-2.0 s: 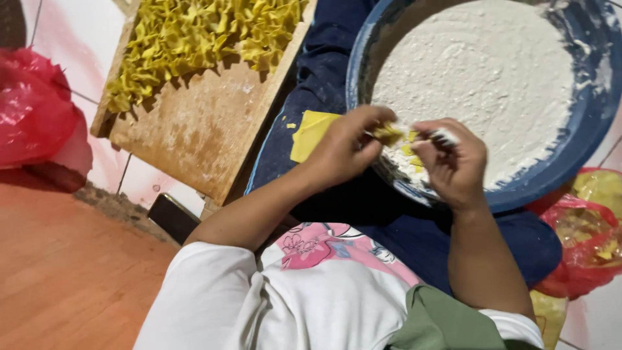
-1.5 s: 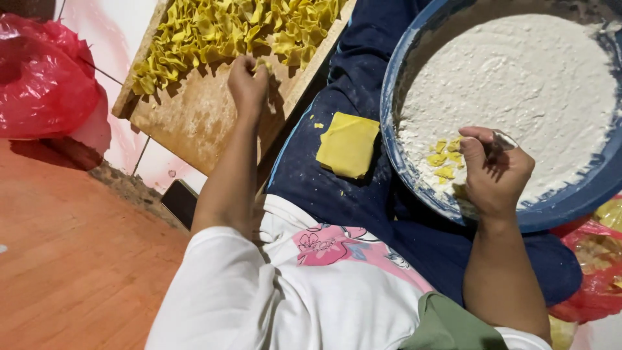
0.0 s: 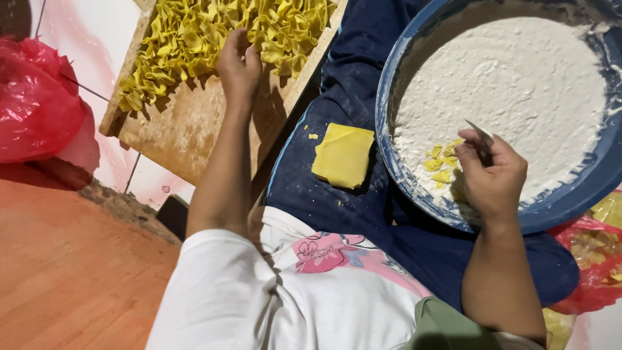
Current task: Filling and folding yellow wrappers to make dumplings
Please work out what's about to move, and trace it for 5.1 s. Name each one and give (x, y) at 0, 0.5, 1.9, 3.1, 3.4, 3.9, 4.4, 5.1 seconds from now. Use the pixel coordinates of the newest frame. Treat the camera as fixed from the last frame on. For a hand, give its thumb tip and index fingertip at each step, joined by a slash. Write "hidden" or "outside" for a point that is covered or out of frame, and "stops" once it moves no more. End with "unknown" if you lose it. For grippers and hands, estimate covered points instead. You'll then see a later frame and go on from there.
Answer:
metal fork: (483, 143) (457, 141) (419, 140) (406, 150) (427, 143) (411, 155) (410, 149) (422, 143)
yellow dumpling wrapper: (343, 155) (351, 146) (354, 126) (343, 119) (340, 117) (341, 119) (346, 118) (392, 126)
left hand: (251, 52)/(248, 31) (358, 193)/(359, 180) (329, 113)/(344, 95) (320, 104)/(336, 98) (314, 102)/(333, 97) (316, 104)/(333, 98) (322, 101)/(341, 97) (374, 104)/(391, 103)
right hand: (461, 144)/(465, 133) (463, 153)/(460, 140) (428, 149)/(422, 142) (414, 156)/(408, 148) (439, 152)/(436, 145) (421, 161)/(416, 155) (418, 155)/(414, 150) (428, 154)/(431, 147)

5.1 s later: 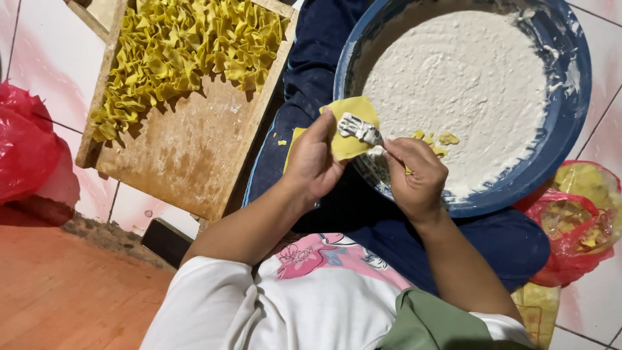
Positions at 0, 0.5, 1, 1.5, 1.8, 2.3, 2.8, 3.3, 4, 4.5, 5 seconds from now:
metal fork: (377, 139) (373, 143) (396, 139) (405, 171) (413, 178) (429, 185) (413, 185) (445, 145) (415, 164) (443, 144) (439, 144)
yellow dumpling wrapper: (351, 127) (342, 117) (330, 107) (380, 145) (378, 158) (388, 158) (387, 164) (392, 158) (397, 151) (300, 119) (243, 100)
left hand: (332, 109)/(348, 106) (318, 106)/(334, 106) (302, 93)/(321, 94) (364, 120)/(379, 146) (368, 131)/(388, 127) (376, 152)/(386, 144) (386, 165)/(390, 148) (379, 159)/(384, 144) (386, 165)/(399, 141) (303, 123)/(299, 114) (248, 102)/(239, 103)
right hand: (385, 149)/(385, 142) (382, 154)/(383, 149) (407, 144)/(404, 142) (390, 159)/(392, 156) (384, 163)/(395, 146) (390, 157)/(394, 150) (388, 158)/(385, 157) (408, 151)/(408, 151) (397, 152)/(400, 150) (416, 143)/(416, 142) (414, 141)/(414, 141)

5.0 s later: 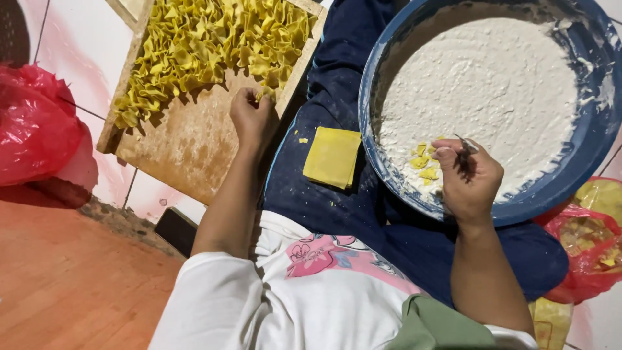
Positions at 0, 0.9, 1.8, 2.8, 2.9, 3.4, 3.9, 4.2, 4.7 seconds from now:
metal fork: (465, 150) (441, 139) (428, 167) (409, 154) (405, 158) (421, 144) (408, 140) (409, 143) (424, 136)
yellow dumpling wrapper: (264, 95) (279, 86) hidden hidden hidden hidden hidden hidden hidden
yellow dumpling wrapper: (332, 157) (342, 149) (344, 125) (347, 121) (349, 122) (370, 122) (381, 125) (378, 119) (372, 110)
left hand: (268, 98)/(260, 98) (343, 183)/(341, 173) (309, 110)/(322, 102) (319, 109)/(340, 95) (320, 109)/(340, 95) (350, 106)/(363, 97) (354, 103)/(371, 103) (352, 105)/(369, 102) (333, 95)/(353, 95)
right hand: (439, 145)/(438, 145) (445, 152)/(443, 142) (441, 179)/(436, 175) (420, 166)/(414, 161) (413, 167)/(409, 162) (429, 157)/(427, 148) (420, 152)/(421, 147) (422, 152)/(423, 146) (434, 148)/(435, 141)

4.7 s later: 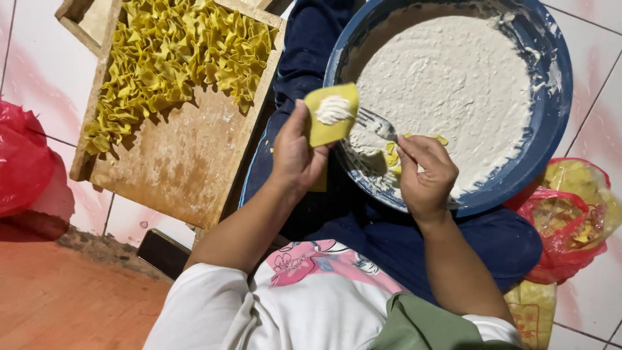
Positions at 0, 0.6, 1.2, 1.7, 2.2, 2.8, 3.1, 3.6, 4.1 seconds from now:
metal fork: (389, 133) (380, 139) (387, 170) (398, 170) (412, 175) (419, 166) (425, 148) (415, 143) (401, 159)
yellow dumpling wrapper: (331, 113) (320, 104) (367, 148) (366, 159) (383, 159) (384, 155) (382, 155) (391, 153) (384, 157)
left hand: (299, 102)/(319, 100) (287, 93)/(307, 90) (357, 126)/(364, 145) (361, 129)/(383, 133) (380, 155)/(385, 143) (376, 158)/(379, 146) (371, 155)/(376, 144) (381, 160)/(386, 142) (376, 170)/(386, 134)
right hand: (400, 145)/(399, 138) (392, 148)/(389, 141) (380, 165)/(382, 154) (377, 162)/(379, 152) (383, 159)/(390, 154) (400, 154)/(400, 147) (403, 157)/(401, 155) (381, 165)/(398, 147) (393, 155)/(390, 152)

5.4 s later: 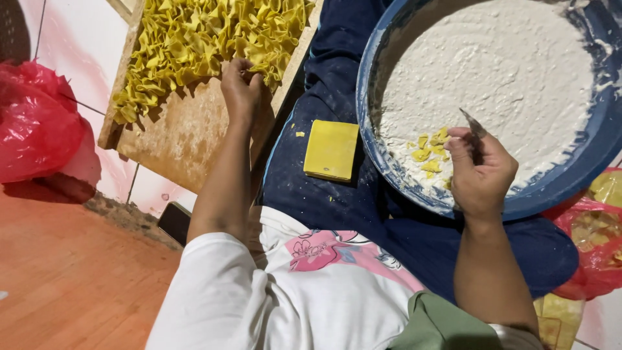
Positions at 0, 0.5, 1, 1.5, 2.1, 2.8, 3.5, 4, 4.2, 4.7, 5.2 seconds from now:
metal fork: (475, 132) (433, 151) (425, 142) (363, 141) (368, 137) (363, 142) (371, 149) (430, 159) (441, 174) (435, 173) (427, 175)
yellow dumpling wrapper: (330, 149) (330, 149) (333, 138) (325, 137) (319, 139) (320, 138) (284, 134) (291, 113) (330, 116) (350, 109) (353, 104)
left hand: (256, 74)/(253, 67) (352, 176)/(352, 157) (347, 168)/(346, 165) (330, 145)/(332, 145) (311, 135)/(315, 135) (326, 142)/(327, 143) (277, 116)/(283, 116) (278, 104)/(295, 85) (306, 99)/(337, 80) (320, 106)/(348, 96) (322, 106)/(352, 97)
right hand: (455, 136)/(455, 129) (449, 159)/(441, 154) (436, 161)/(432, 154) (342, 154)/(354, 149) (345, 148)/(352, 148) (341, 150)/(340, 145) (353, 156)/(353, 159) (436, 177)/(434, 165) (453, 185)/(450, 176) (454, 185)/(443, 181) (439, 182)/(431, 177)

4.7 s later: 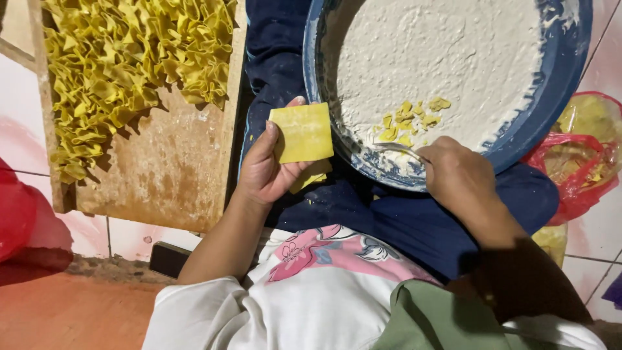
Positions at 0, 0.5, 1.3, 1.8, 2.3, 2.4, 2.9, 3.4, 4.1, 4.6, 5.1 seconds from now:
metal fork: (408, 151) (401, 154) (385, 148) (385, 141) (385, 128) (377, 130) (399, 137) (412, 124) (390, 136) (379, 155) (419, 141)
yellow dumpling wrapper: (302, 132) (305, 131) (305, 132) (305, 130) (341, 120) (351, 120) (335, 112) (346, 124) (333, 109) (357, 130) (370, 137)
left hand: (273, 123)/(300, 100) (275, 122)/(304, 100) (276, 121)/(305, 100) (275, 121)/(301, 98) (323, 105)/(337, 92) (326, 102)/(344, 98) (311, 99)/(324, 101) (322, 105)/(333, 111) (308, 95)/(323, 88) (341, 117)/(352, 137) (355, 138)/(372, 129)
right hand: (429, 160)/(418, 157) (414, 159)/(406, 155) (398, 155)/(393, 150) (396, 149)/(391, 143) (399, 144)/(395, 138) (388, 145)/(386, 133) (413, 147)/(413, 140) (427, 137)/(426, 131) (407, 151)/(407, 141) (383, 142)/(378, 142) (394, 137)/(402, 132)

